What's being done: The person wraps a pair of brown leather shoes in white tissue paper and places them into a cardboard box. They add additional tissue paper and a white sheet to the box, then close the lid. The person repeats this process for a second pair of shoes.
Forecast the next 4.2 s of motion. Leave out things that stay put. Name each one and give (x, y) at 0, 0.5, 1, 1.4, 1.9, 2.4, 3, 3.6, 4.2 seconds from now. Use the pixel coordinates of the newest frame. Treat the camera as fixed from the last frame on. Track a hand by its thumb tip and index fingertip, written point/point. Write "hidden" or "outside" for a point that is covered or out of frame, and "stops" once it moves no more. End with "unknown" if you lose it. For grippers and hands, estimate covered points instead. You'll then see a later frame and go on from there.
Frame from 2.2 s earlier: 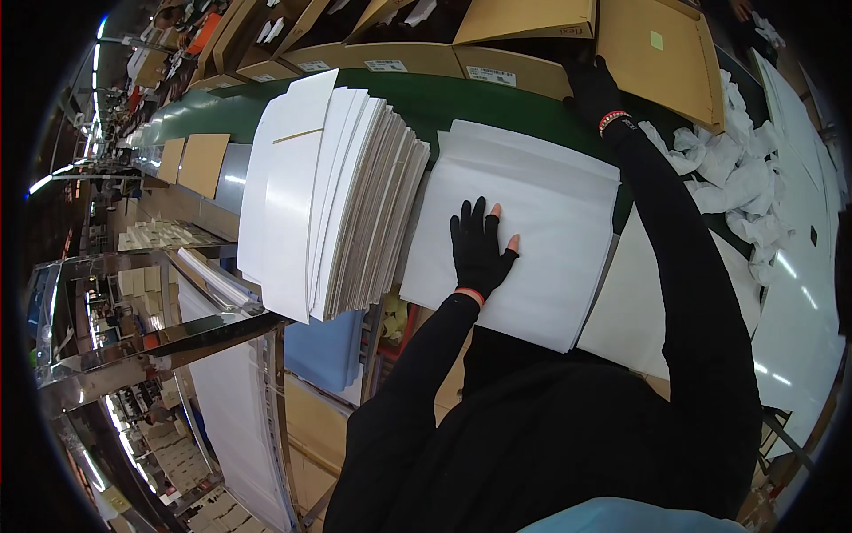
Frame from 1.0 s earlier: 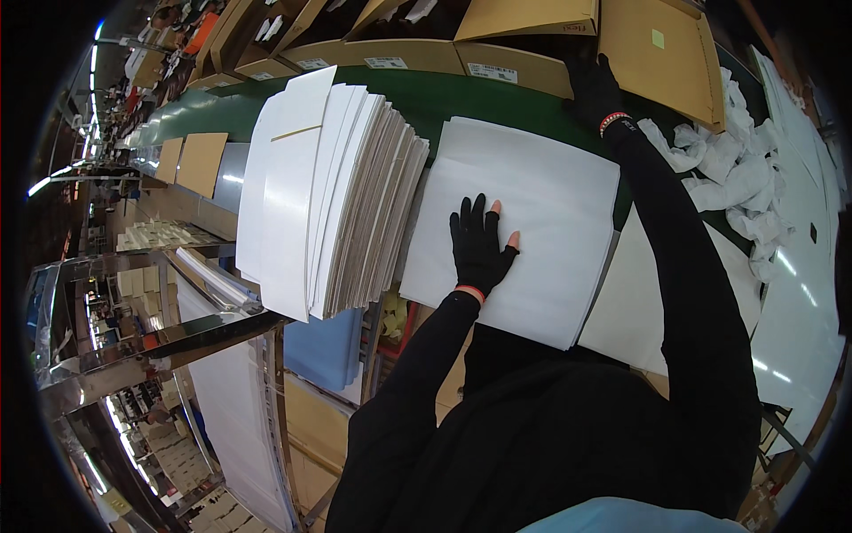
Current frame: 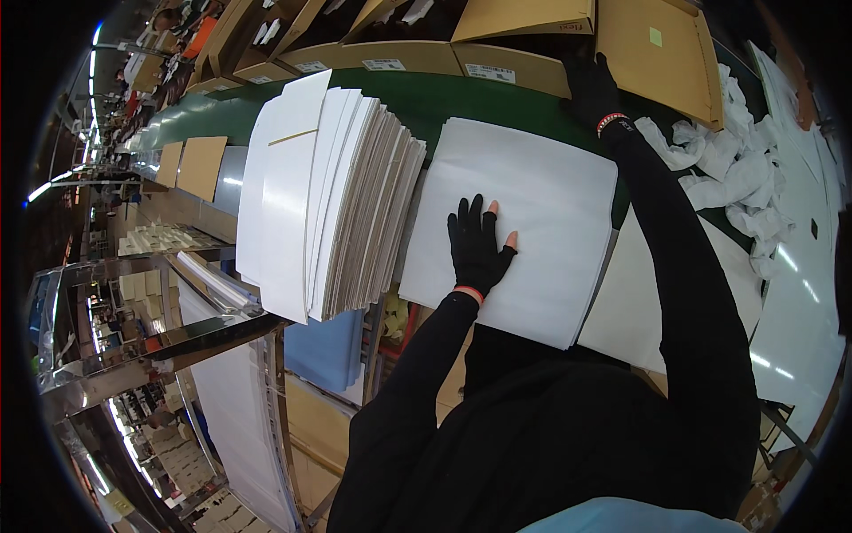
cardboard shoe box with hinged lid: (556, 67) (556, 67) (556, 67) (556, 64) (585, 56) (638, 245) (632, 263) (702, 363) (702, 363)
brown leather ankle boot (left foot): hidden hidden hidden hidden (557, 8) (576, 224) (577, 232) (656, 273) (656, 273)
brown leather ankle boot (right foot): hidden hidden hidden hidden (603, 18) (624, 234) (622, 243) (686, 320) (686, 320)
right hand: (567, 99)/(566, 57) (567, 100)/(565, 57) (567, 97)/(567, 58) (572, 84)/(570, 62) (627, 80)/(612, 41) (647, 338)/(640, 313) (624, 339)/(614, 329) (671, 392)/(689, 378) (582, 338)/(587, 319)

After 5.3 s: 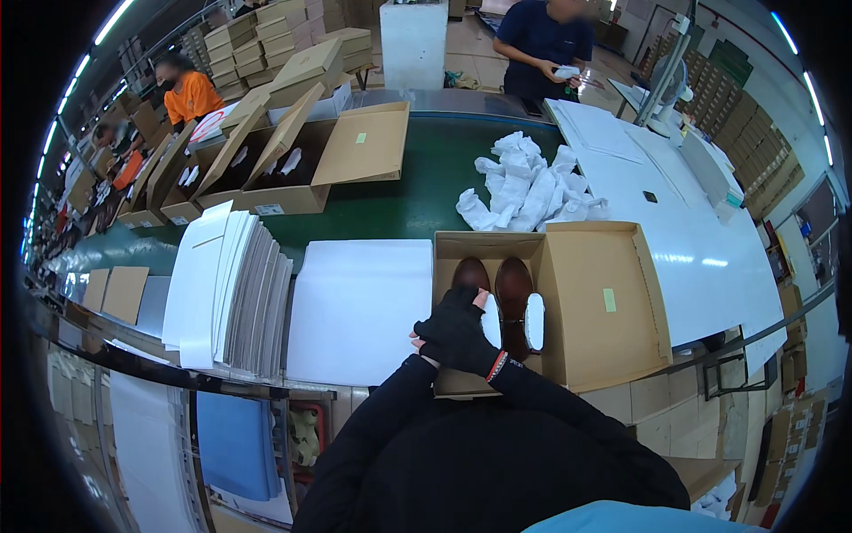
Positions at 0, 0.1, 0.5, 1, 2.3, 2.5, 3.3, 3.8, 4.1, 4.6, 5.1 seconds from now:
cardboard shoe box with hinged lid: (530, 306) (530, 306) (530, 306) (530, 306) (530, 306) (530, 306) (528, 304) (533, 327) (511, 330) (465, 345) (477, 345)
brown leather ankle boot (left foot): (474, 288) (474, 288) (474, 288) (474, 288) (467, 305) (471, 311) (485, 308) (475, 312) (423, 343) (398, 320) (409, 318)
brown leather ankle boot (right foot): (518, 306) (518, 306) (518, 306) (518, 306) (512, 307) (512, 308) (530, 306) (523, 291) (464, 304) (428, 294) (439, 295)
left hand: (478, 316)/(483, 294) (475, 317)/(482, 295) (475, 313)/(485, 291) (483, 305)/(478, 288) (483, 326)/(478, 292) (479, 320)/(469, 292) (480, 372)/(473, 364) (430, 387)/(443, 370) (444, 441)/(469, 417) (491, 360)/(487, 336) (495, 359)/(490, 339)
right hand: (417, 344)/(418, 334) (418, 343)/(419, 332) (419, 345)/(423, 334) (419, 339)/(431, 333) (500, 308)/(507, 296) (503, 308)/(510, 296) (547, 368)/(542, 351) (566, 341)/(543, 311) (521, 289)/(496, 266) (527, 299)/(520, 293) (541, 313)/(525, 309)

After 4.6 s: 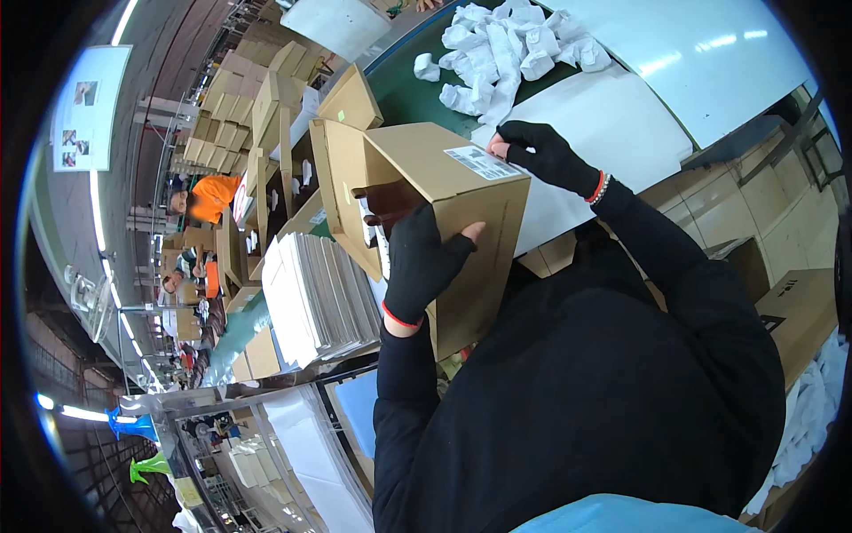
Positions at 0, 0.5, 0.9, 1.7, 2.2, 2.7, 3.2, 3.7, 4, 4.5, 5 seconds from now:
cardboard shoe box with hinged lid: (439, 227) (440, 221) (437, 222) (443, 206) (443, 216) (454, 213) (498, 132) (520, 139) (527, 143) (531, 142) (536, 133)
brown leather ankle boot (left foot): (386, 237) (385, 232) (385, 233) (452, 230) (493, 249) (501, 246) (506, 200) (515, 190) (522, 188) (524, 183) (504, 166)
brown leather ankle boot (right foot): (389, 204) (388, 201) (388, 202) (445, 191) (450, 212) (458, 212) (492, 137) (521, 145) (529, 142) stops
left hand: (476, 226)/(463, 207) (478, 224)/(466, 208) (479, 222)/(465, 203) (527, 232)/(527, 194) (395, 269)/(358, 260) (441, 299)/(432, 295) (417, 194)/(401, 180) (461, 215)/(417, 210) (511, 220)/(458, 217) (508, 207)/(470, 203) (481, 168)/(444, 140)
right hand: (502, 149)/(497, 147) (510, 154)/(501, 160) (504, 153)/(495, 160) (518, 152)/(518, 153) (526, 154)/(525, 150) (532, 152)/(519, 160) (626, 190)/(603, 151) (629, 178)/(618, 156) (633, 174)/(617, 172) (625, 170)/(616, 172) (595, 214)/(585, 197)

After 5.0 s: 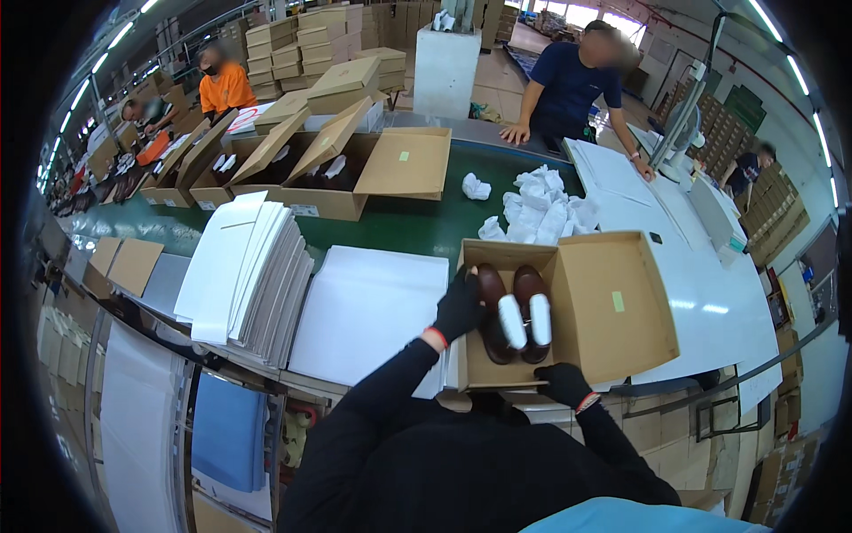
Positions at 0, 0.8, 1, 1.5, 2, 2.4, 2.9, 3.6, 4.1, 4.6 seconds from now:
cardboard shoe box with hinged lid: (543, 312) (528, 318) (529, 315) (520, 311) (539, 326) (532, 327) (532, 327) (532, 327) (532, 327) (530, 318)
brown leather ankle boot (left foot): (499, 316) (500, 297) (507, 289) (495, 285) (491, 323) (498, 317) (486, 314) (404, 292) (369, 305) (369, 305)
brown leather ankle boot (right foot): (534, 313) (540, 298) (547, 292) (540, 289) (534, 322) (537, 317) (532, 319) (533, 326) (533, 326) (566, 291)
left hand: (482, 304)/(475, 263) (408, 339)/(395, 314) (412, 337)/(399, 313) (405, 339)/(391, 316) (444, 319)/(434, 302) (503, 315)/(482, 274) (513, 335)/(502, 320) (364, 286)/(355, 273) (369, 321)/(360, 321) (464, 403)/(466, 363)
right hand: (536, 390)/(536, 375) (543, 359)/(541, 338) (550, 350)/(546, 327) (545, 357)/(546, 335) (541, 395)/(534, 385) (568, 333)/(577, 311) (538, 327)/(542, 308) (555, 347)/(568, 333) (538, 404)/(547, 388) (559, 354)/(577, 321)

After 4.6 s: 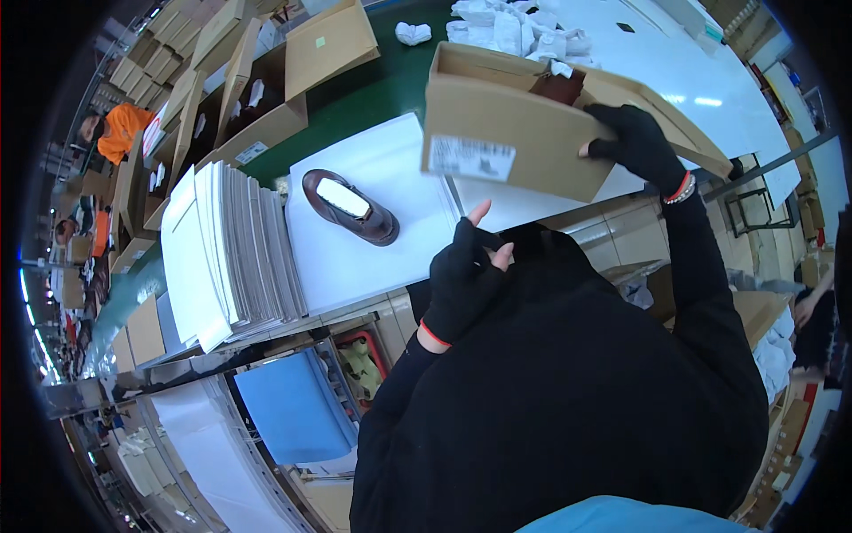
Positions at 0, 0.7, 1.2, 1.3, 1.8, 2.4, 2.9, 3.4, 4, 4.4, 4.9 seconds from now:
cardboard shoe box with hinged lid: (532, 127) (521, 115) (527, 107) (542, 110) (541, 125) (548, 136) (559, 103) (611, 108) (680, 127) (722, 122) (745, 128)
brown leather ankle boot (right foot): (559, 84) (563, 73) (563, 73) (573, 77) (539, 102) (555, 87) (592, 53) (638, 14) (725, 40) (749, 42) (777, 56)
left hand: (503, 248)/(483, 200) (500, 188)/(442, 135) (486, 189)/(442, 136) (478, 188)/(445, 145) (465, 176)/(442, 152) (495, 125)/(463, 133) (509, 49)/(504, 42) (593, 12)/(581, 72) (728, 34)/(697, 56) unknown
right hand: (586, 153)/(588, 110) (589, 140)/(592, 92) (594, 133)/(598, 96) (601, 142)/(604, 100) (595, 153)/(580, 128) (623, 131)/(612, 93) (646, 185)/(657, 169) (646, 210)/(658, 193) (720, 240)/(740, 219) (739, 231)/(745, 206) (755, 247)/(754, 214)

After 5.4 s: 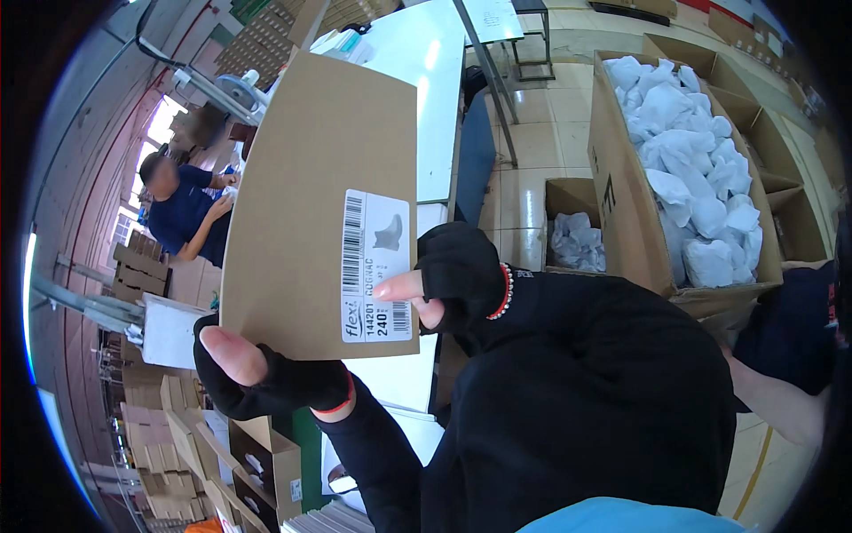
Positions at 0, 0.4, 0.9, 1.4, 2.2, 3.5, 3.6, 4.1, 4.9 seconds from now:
cardboard shoe box with hinged lid: (326, 207) (328, 223) (245, 332) (292, 382) (301, 388) (388, 291) (393, 298) (376, 293) (364, 316)
brown leather ankle boot (right foot): (245, 139) (247, 149) (201, 276) (239, 338) (251, 350) (364, 313) (338, 335) (351, 439) (353, 446)
left hand: (206, 349)/(255, 324) (215, 345)/(263, 323) (232, 286)/(242, 307) (248, 390)/(270, 390) (257, 409)/(279, 412) (357, 324)/(336, 327) (323, 361)/(301, 363) (343, 437)/(322, 445) outside
right hand: (416, 290)/(379, 295) (421, 292)/(391, 292) (442, 255)/(425, 227) (178, 204)/(166, 190) (181, 300)/(163, 293) (446, 362)/(431, 365) (444, 360)/(431, 368) (433, 351)/(423, 358) (432, 362)/(400, 361)

